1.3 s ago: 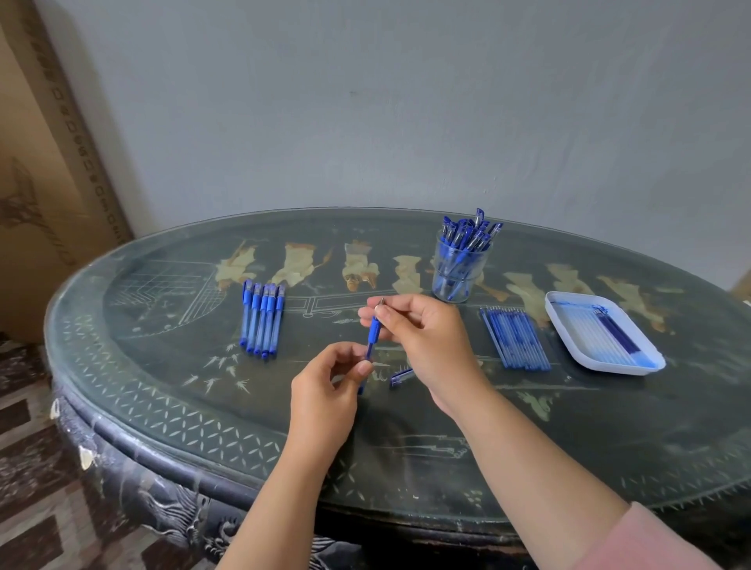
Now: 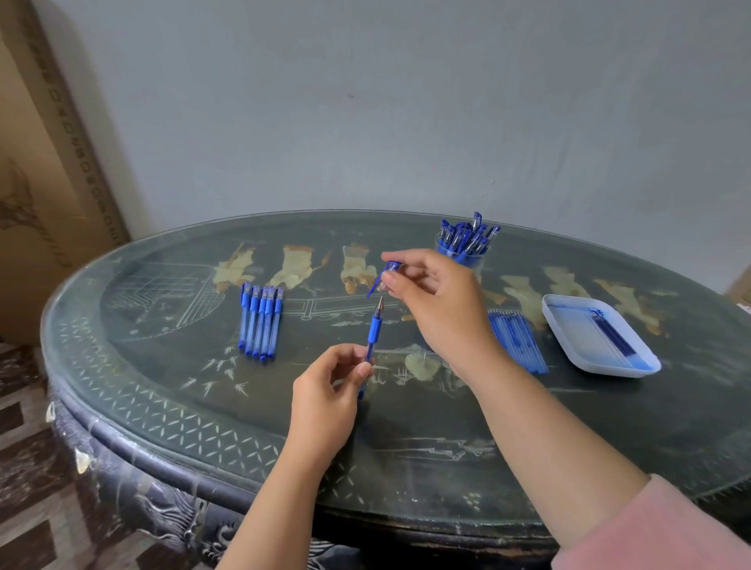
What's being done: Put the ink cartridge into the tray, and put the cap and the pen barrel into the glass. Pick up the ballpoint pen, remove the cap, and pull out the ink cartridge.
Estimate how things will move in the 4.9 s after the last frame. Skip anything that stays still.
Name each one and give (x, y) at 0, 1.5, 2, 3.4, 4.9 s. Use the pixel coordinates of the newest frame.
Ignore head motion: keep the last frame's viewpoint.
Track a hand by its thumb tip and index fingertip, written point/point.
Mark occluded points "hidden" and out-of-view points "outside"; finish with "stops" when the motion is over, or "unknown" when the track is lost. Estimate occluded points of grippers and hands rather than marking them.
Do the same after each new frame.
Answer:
blue ballpoint pen: (373, 335) (375, 330) (532, 185) (459, 244) hidden
clear and blue pen cap: (385, 275) (382, 302) (575, 158) hidden hidden
blue ballpoint pen: (268, 323) (268, 323) (268, 323) (268, 323) (351, 332)
clear and blue pen cap: (271, 293) (271, 293) (271, 293) (271, 293) (315, 315)
left hand: (361, 370)/(371, 361) (366, 363)/(371, 354) (244, 314)/(247, 309) (286, 321)/(287, 315) (287, 349)/(288, 323)
right hand: (385, 278)/(383, 259) (377, 319)/(369, 289) (560, 174)/(582, 149) (463, 239)/(455, 224) (383, 355)/(378, 354)

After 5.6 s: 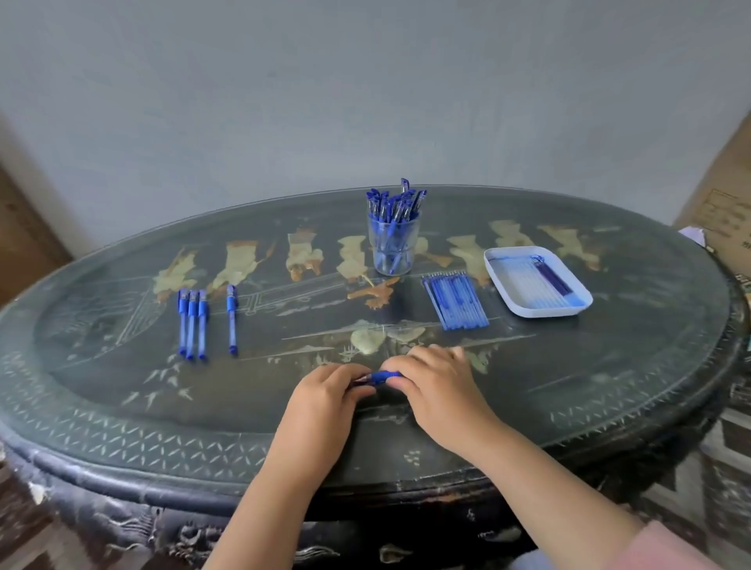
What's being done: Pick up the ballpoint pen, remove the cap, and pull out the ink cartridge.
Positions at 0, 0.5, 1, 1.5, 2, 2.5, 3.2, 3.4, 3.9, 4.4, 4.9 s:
blue ballpoint pen: (385, 377) (381, 376) (380, 376) (398, 348) (390, 355) (389, 351) (386, 352) (387, 351) (396, 344) stops
clear and blue pen cap: (360, 380) (359, 380) (358, 380) (346, 358) (351, 362) stops
left hand: (366, 387)/(371, 375) (355, 367)/(358, 404) (349, 357)/(345, 402) (348, 366)/(349, 354) (370, 364)/(372, 355) (370, 353)/(371, 352) (369, 357)/(370, 352) (374, 364)/(368, 335) (342, 339)/(345, 342) (351, 376)/(359, 366) (345, 380)/(360, 359)
right hand: (392, 375)/(383, 376) (400, 380)/(387, 375) (402, 370)/(394, 372) (424, 360)/(397, 347) (406, 360)/(392, 358) (405, 358)/(391, 352) (404, 360)/(390, 351) (406, 360)/(388, 351) (411, 353)/(399, 339) stops

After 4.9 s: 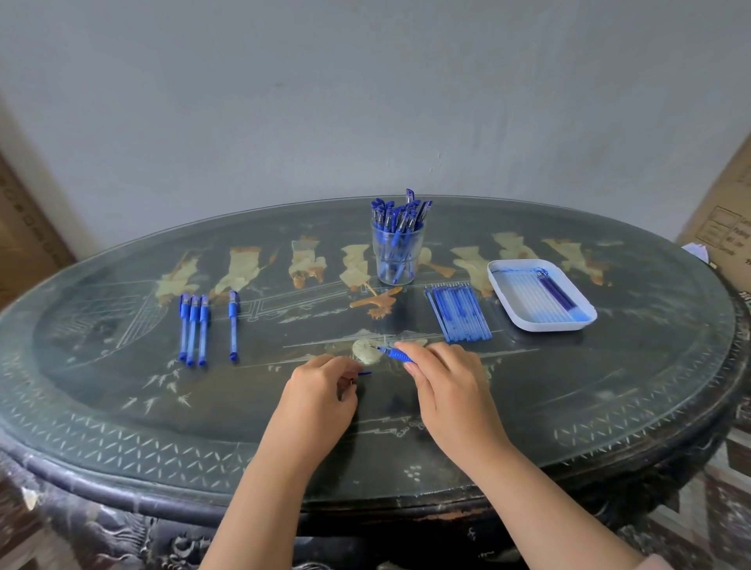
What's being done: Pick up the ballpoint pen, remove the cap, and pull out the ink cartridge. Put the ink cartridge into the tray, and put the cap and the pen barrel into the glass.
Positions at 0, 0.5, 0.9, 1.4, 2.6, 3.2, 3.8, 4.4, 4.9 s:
blue ballpoint pen: (400, 355) (409, 345) (392, 361) (393, 361) (300, 312) (309, 314) (310, 312) (305, 311) (316, 320)
light blue ink cartridge: (383, 349) (385, 324) (395, 305) (401, 312) (408, 304) (412, 314) (408, 309) (319, 329) (319, 329)
left hand: (346, 391)/(362, 370) (358, 382)/(355, 362) (397, 399)/(385, 387) (385, 405)/(378, 393) (313, 339)/(305, 337) (318, 336)/(312, 333) (320, 338)/(312, 333) (316, 338)/(310, 336) (328, 352)/(321, 347)
right hand: (417, 365)/(404, 347) (410, 356)/(405, 336) (385, 355)/(389, 343) (426, 286)/(418, 288) (419, 296)/(427, 292) (426, 300)/(428, 301) (428, 292)/(428, 287) (548, 290)/(541, 294) (574, 307)/(576, 306)

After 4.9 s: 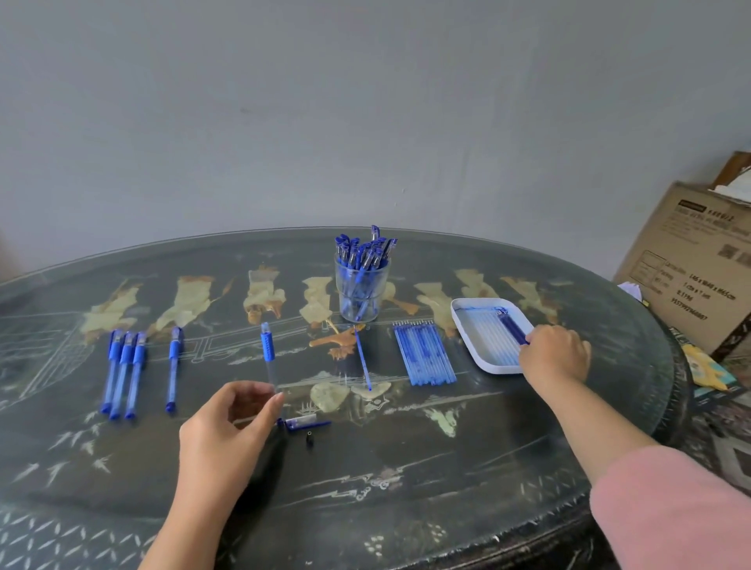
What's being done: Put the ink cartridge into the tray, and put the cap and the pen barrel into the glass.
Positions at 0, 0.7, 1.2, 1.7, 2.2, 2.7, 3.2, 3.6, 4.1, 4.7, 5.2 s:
blue ballpoint pen: (271, 367) (272, 364) (287, 375) (286, 377) (283, 376) (284, 375) (276, 372) (262, 374) (267, 394) (264, 398) (256, 398)
small metal pen tip: (310, 440) (310, 440) (310, 440) (310, 440) (310, 440) (310, 440) (310, 440) (297, 398) (276, 330) (263, 340) (253, 348)
dark blue ink cartridge: (515, 329) (503, 302) (344, 270) (330, 274) (316, 271) (286, 281) (277, 365) (262, 367) (268, 386) hidden hidden
left hand: (283, 402)/(275, 397) (283, 400)/(275, 395) (288, 408)/(283, 402) (287, 409)/(282, 402) (286, 409)/(280, 399) (286, 408)/(280, 400) (281, 404)/(275, 395) (271, 408)/(263, 402) (269, 433)/(265, 424) stops
right hand: (533, 348)/(535, 347) (525, 326)/(524, 327) (323, 299)/(326, 297) (311, 304)/(314, 302) (302, 303)/(303, 301) (284, 321)/(287, 316) (291, 370)/(296, 363) (300, 438)/(312, 435) (278, 337)/(275, 328) (248, 357)/(271, 350) (236, 357)/(255, 342)

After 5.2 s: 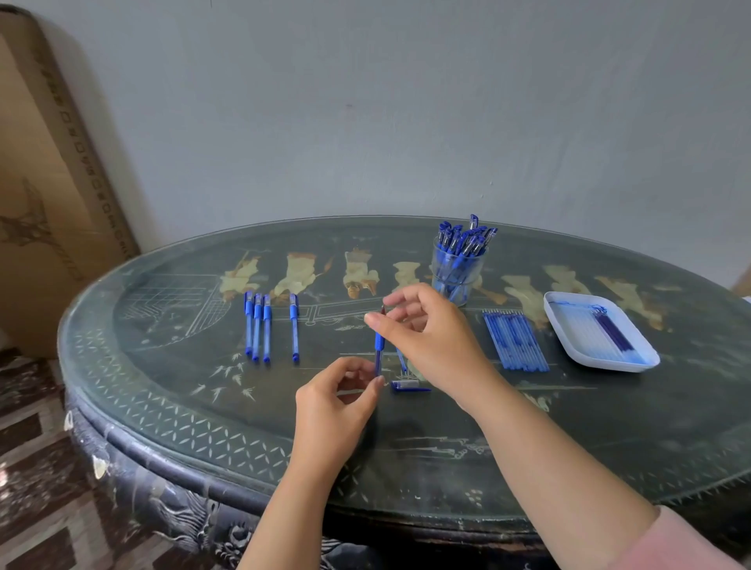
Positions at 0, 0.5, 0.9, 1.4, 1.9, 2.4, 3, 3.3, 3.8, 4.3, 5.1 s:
blue ballpoint pen: (378, 354) (377, 352) (379, 354) (378, 350) (380, 349) (375, 346) (382, 352) (381, 348) (372, 344) (372, 335) (472, 209)
clear and blue pen cap: (408, 385) (408, 385) (408, 385) (408, 385) (408, 385) (402, 383) (390, 288) (387, 302) (378, 304) (377, 296) (490, 178)
left hand: (380, 384)/(377, 377) (379, 383)/(376, 376) (380, 384)/(377, 375) (379, 383)/(378, 374) (380, 383)/(378, 372) (376, 380)/(376, 369) (379, 384)/(380, 372) (379, 383)/(379, 372) (364, 382)/(370, 370) (366, 371)/(370, 362) (270, 333)/(274, 327)
right hand: (370, 316)/(382, 306) (375, 316)/(369, 307) (371, 316)/(379, 316) (380, 313)/(378, 299) (381, 311)/(375, 311) (400, 385)/(393, 376) (381, 295)/(387, 289) (378, 311)/(384, 304) (369, 314)/(377, 311) (371, 304)/(371, 297) (488, 179)/(500, 163)

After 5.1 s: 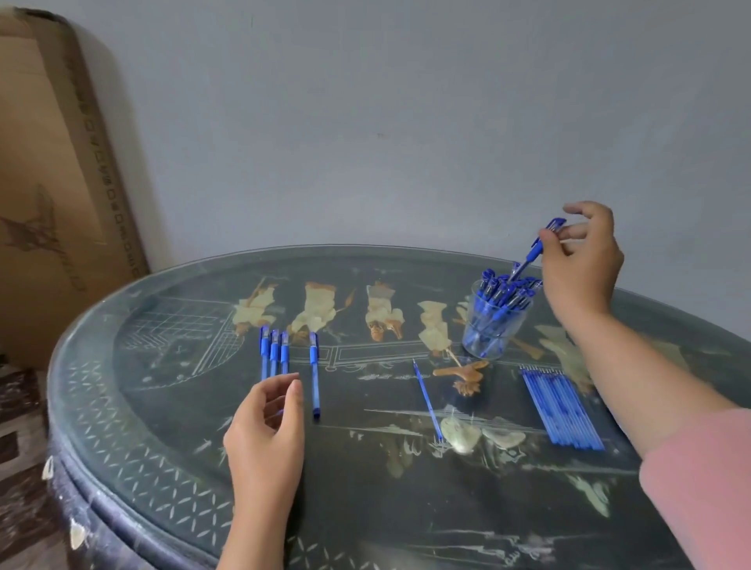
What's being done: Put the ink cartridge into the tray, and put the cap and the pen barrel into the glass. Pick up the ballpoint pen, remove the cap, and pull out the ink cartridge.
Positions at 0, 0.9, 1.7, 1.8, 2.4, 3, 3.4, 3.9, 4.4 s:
blue ballpoint pen: (315, 374) (315, 374) (393, 382) (406, 389) (485, 469) (489, 481) (492, 490) (490, 492) (525, 474)
clear and blue pen cap: (313, 340) (313, 340) (380, 355) (392, 361) (441, 441) (453, 473) (460, 483) (458, 484) (428, 459)
left hand: (294, 388)/(298, 381) (278, 386)/(284, 384) (288, 388)/(299, 390) (300, 391)/(308, 392) (436, 459)/(442, 448) (435, 466)/(454, 482) (444, 470)/(458, 504) (445, 466)/(439, 512) (417, 445)/(413, 495)
right hand: (547, 231)/(562, 214) (370, 318)/(366, 329) (397, 391)/(406, 401) (414, 397)/(422, 408) (507, 496)/(506, 495) (511, 484)/(494, 476) (500, 487)/(489, 482) (504, 492)/(493, 485) (532, 478)/(525, 469)

